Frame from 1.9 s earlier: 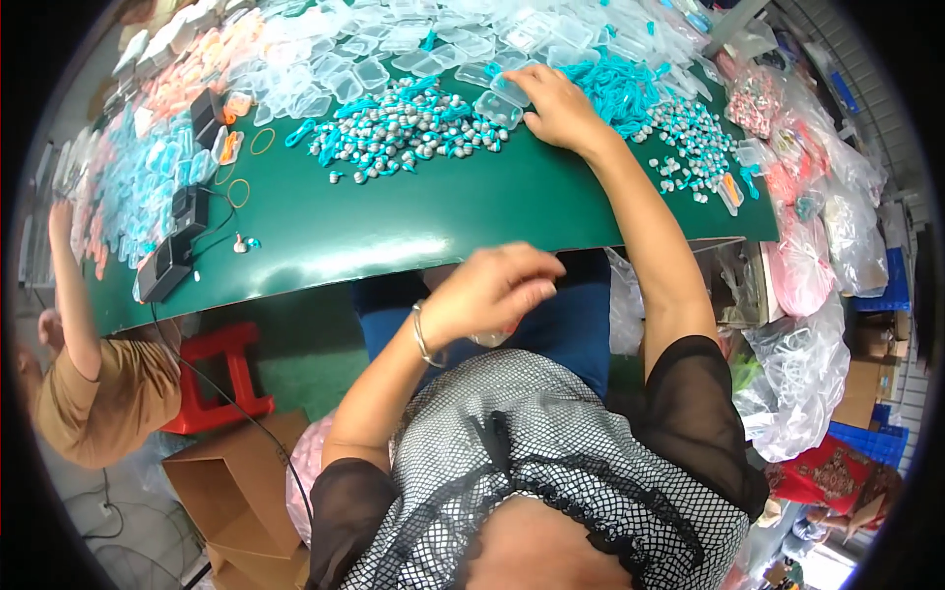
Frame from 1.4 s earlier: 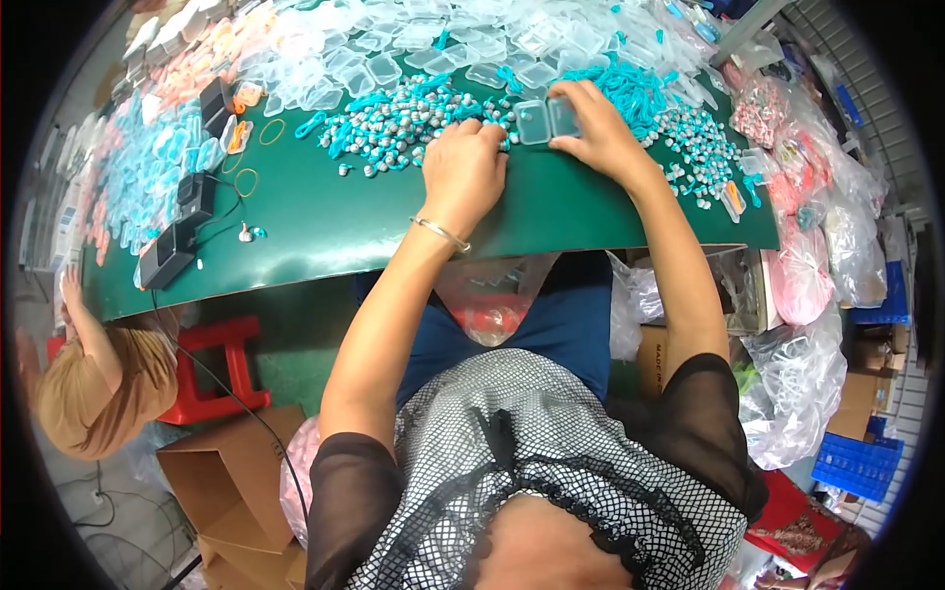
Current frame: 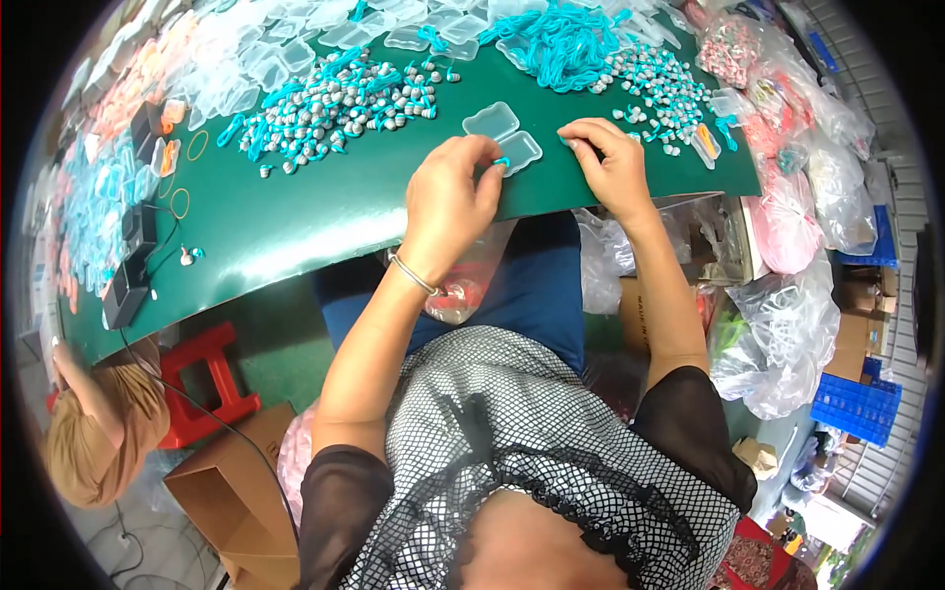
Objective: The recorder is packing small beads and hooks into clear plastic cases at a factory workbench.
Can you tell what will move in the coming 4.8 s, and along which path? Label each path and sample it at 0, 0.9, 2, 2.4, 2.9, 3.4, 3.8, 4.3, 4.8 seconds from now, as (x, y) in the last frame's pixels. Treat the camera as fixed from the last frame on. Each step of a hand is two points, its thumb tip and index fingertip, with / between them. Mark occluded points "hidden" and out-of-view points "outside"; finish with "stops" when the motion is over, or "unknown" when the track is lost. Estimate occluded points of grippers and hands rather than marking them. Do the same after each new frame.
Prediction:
clear plastic hinged case: (503, 137) (496, 134) (492, 151) (490, 153) (488, 155) (488, 164) (490, 174) (351, 192) (347, 197)
clear plastic hinged case: hidden hidden hidden hidden hidden hidden hidden (457, 37) (520, 106)
coiled teal cord: hidden hidden (561, 80) (496, 151) (491, 166) (494, 170) (438, 173) (369, 182) hidden
grey and teal bead: (565, 142) hidden (491, 174) (491, 174) (491, 174) (491, 174) hidden hidden hidden
left hand: (495, 168)/(493, 155) (510, 170)/(494, 161) (497, 190)/(483, 151) (498, 196)/(481, 157) (498, 195)/(482, 156) (497, 198)/(476, 152) (490, 187)/(478, 167) (367, 210)/(356, 187) (422, 116)/(420, 105)
right hand: (571, 140)/(565, 129) (531, 158)/(515, 146) (573, 74)/(562, 63) (519, 157)/(512, 144) (518, 164)/(507, 154) (511, 141)/(500, 124) (504, 187)/(494, 160) (481, 38)/(454, 23) (533, 79)/(517, 58)

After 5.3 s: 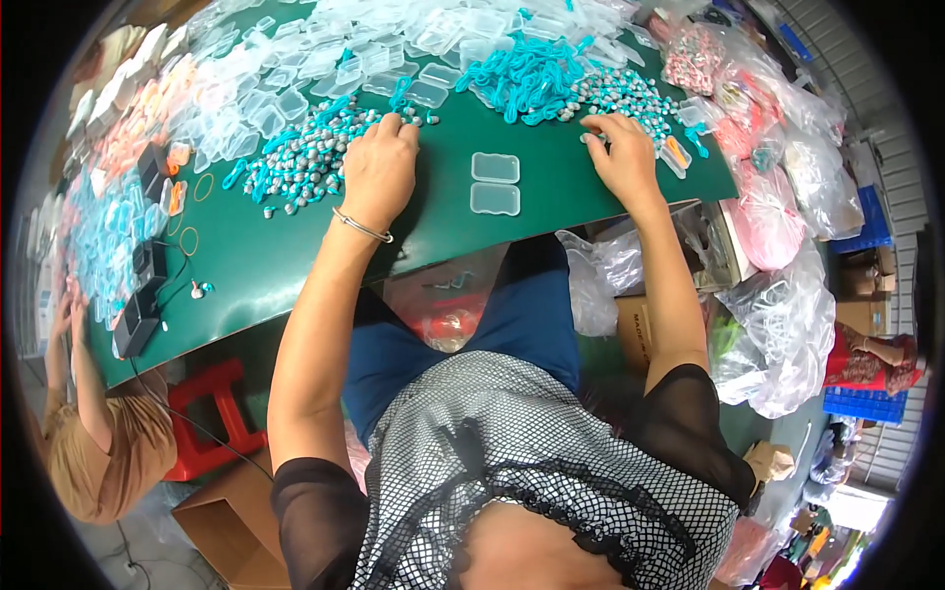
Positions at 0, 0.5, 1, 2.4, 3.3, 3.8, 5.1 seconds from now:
clear plastic hinged case: (495, 183) (495, 183) (496, 179) (481, 193) (471, 199) (473, 210) (370, 239)
coiled teal cord: hidden hidden hidden (530, 144) (487, 201) (492, 205) hidden
grey and teal bead: hidden (542, 167) hidden (501, 211) (501, 211) hidden hidden
left hand: (414, 149)/(410, 142) (434, 170)/(431, 165) (491, 203)/(484, 195) (486, 228)/(471, 190) (488, 230)/(469, 192) (491, 226)/(475, 183) (404, 181)/(404, 167)
right hand: (580, 137)/(579, 125) (550, 175)/(549, 169) (514, 204)/(511, 199) (542, 152)/(536, 134) (512, 186)/(498, 177) (514, 201)/(504, 176) (440, 101)/(445, 62)

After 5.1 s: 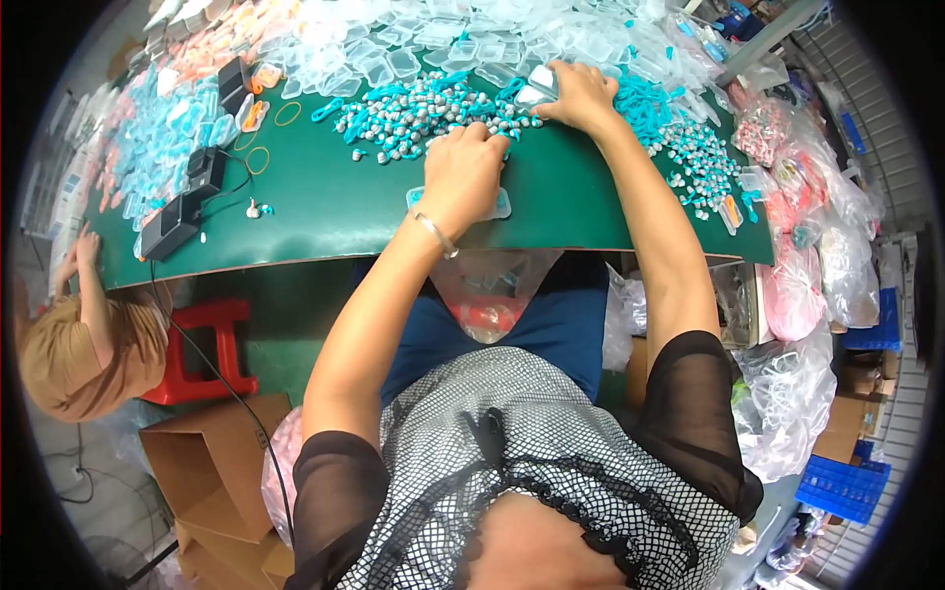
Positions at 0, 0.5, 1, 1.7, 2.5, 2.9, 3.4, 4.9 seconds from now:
clear plastic hinged case: (537, 87) (569, 185) (573, 188) (573, 188) (573, 190) (570, 193) (569, 194) (589, 213)
coiled teal cord: hidden (636, 165) (636, 165) (636, 165) (630, 165) (579, 191) (570, 205) (591, 212)
left hand: (495, 167)/(498, 154) (513, 158)/(516, 153) (519, 170)/(521, 167) (554, 198)/(554, 188) (559, 224)/(560, 190) (556, 227)/(556, 194) (555, 228)/(553, 194) (573, 221)/(572, 202)
right hand: (538, 106)/(551, 71) (577, 218)/(573, 205) (656, 201)/(659, 196) (623, 212)/(622, 197) (635, 172)/(637, 161) (596, 200)/(595, 185) (590, 201)/(582, 187) (608, 234)/(607, 216)

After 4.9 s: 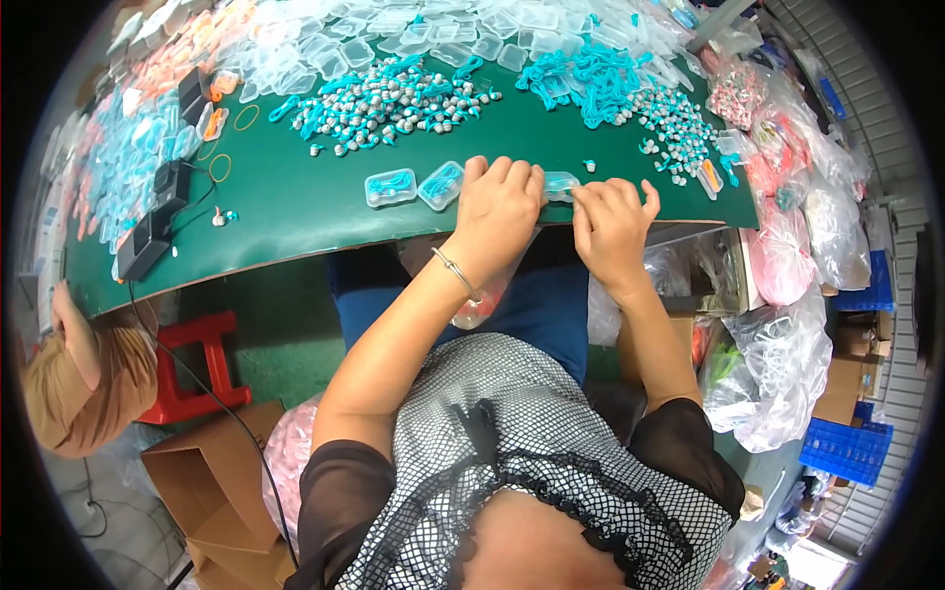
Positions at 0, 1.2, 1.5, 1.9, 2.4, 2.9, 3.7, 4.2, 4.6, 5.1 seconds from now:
clear plastic hinged case: (390, 187) (390, 187) (378, 186) (343, 191) (354, 193) stops
clear plastic hinged case: (442, 184) (425, 177) hidden hidden hidden (397, 195) stops
clear plastic hinged case: (557, 186) (505, 173) (483, 176) (446, 172) (434, 174) stops
clear plastic hinged case: hidden hidden (500, 50) (544, 145) (522, 164) (527, 162) (531, 165) (528, 165) (535, 168) (543, 176)
coiled teal cord: hidden hidden hidden hidden hidden hidden (545, 103) (530, 177) (537, 178) hidden
grey and teal bead: hidden hidden hidden hidden (585, 164) (547, 175) (541, 183) hidden hidden hidden
left hand: (540, 195)/(537, 176) (497, 196)/(492, 168) (476, 199)/(479, 165) (443, 175)/(435, 152) (441, 131)/(444, 126) (528, 185)/(526, 172) (528, 205)/(518, 166) (527, 205)/(516, 166) (528, 203)/(518, 158) (532, 192)/(524, 175)
right hand: (579, 206)/(577, 187) (512, 75)/(510, 57) (513, 61)/(508, 49) (553, 144)/(556, 114) (589, 166)/(589, 155) (559, 177)/(556, 168) (558, 110)/(558, 98) (549, 179)/(545, 170) (543, 156)/(539, 136) (548, 192)/(543, 169)

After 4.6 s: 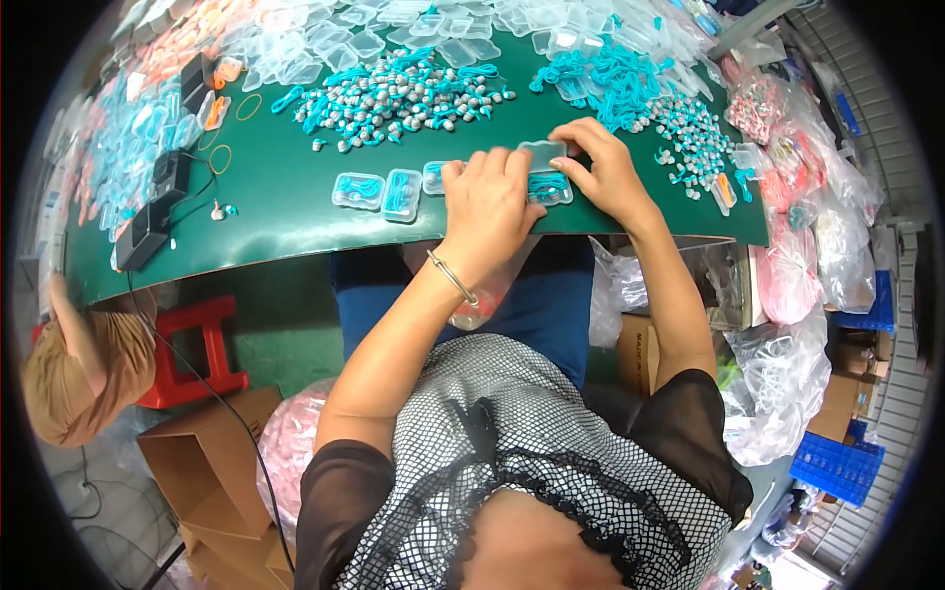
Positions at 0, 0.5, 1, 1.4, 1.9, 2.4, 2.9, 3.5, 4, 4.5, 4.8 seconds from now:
clear plastic hinged case: (359, 190) (359, 190) (359, 190) (359, 190) (318, 191) stops
clear plastic hinged case: (402, 195) (402, 195) (402, 195) (396, 196) (352, 191) stops
clear plastic hinged case: (546, 174) (555, 183) (528, 177) (513, 188) (468, 175) (451, 170) stops
clear plastic hinged case: hidden hidden hidden (568, 81) (606, 113) (552, 172) (552, 172) (552, 172) (556, 163) (560, 168) (562, 173)
grey and teal bead: hidden hidden hidden hidden hidden hidden hidden (611, 172) (561, 188) stops
left hand: (537, 209)/(529, 162) (542, 198)/(535, 180) (515, 193)/(511, 173) (496, 201)/(498, 179) (454, 188)/(450, 162) (479, 107)/(485, 102) (493, 124)/(491, 121) (533, 161)/(532, 148) (549, 193)/(541, 180) (547, 204)/(545, 166) (547, 205)/(546, 170)
right hand: (555, 160)/(552, 139) (558, 198)/(554, 174) (556, 122)/(563, 101) (573, 98)/(575, 87) (632, 97)/(622, 84) (573, 108)/(572, 100) (665, 129)/(664, 121) (613, 174)/(616, 169) (569, 189)/(574, 189) (612, 126)/(618, 123) (607, 114)/(616, 109)

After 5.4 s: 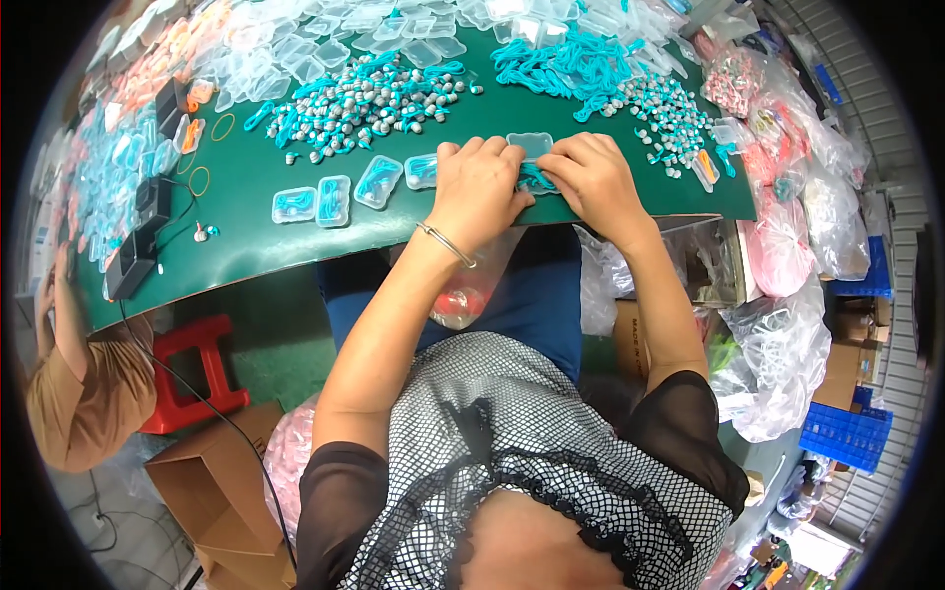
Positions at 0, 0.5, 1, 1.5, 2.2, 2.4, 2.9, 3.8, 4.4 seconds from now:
clear plastic hinged case: (533, 162) (536, 164) (539, 163) (539, 164) (546, 171) (548, 185) (447, 166) hidden hidden
left hand: (525, 200)/(519, 162) (524, 200)/(518, 164) (526, 200)/(535, 165) (523, 198)/(532, 156) (526, 185)/(528, 161) (530, 196)/(526, 178) (362, 209)/(337, 162) (351, 207)/(352, 166) (458, 274)/(451, 255)
right hand: (551, 173)/(547, 162) (563, 172)/(550, 155) (566, 174)/(561, 164) (575, 135)/(572, 120) (552, 187)/(551, 161) (552, 196)/(548, 174) (437, 188)/(429, 152) (403, 192)/(359, 176) (449, 277)/(454, 265)

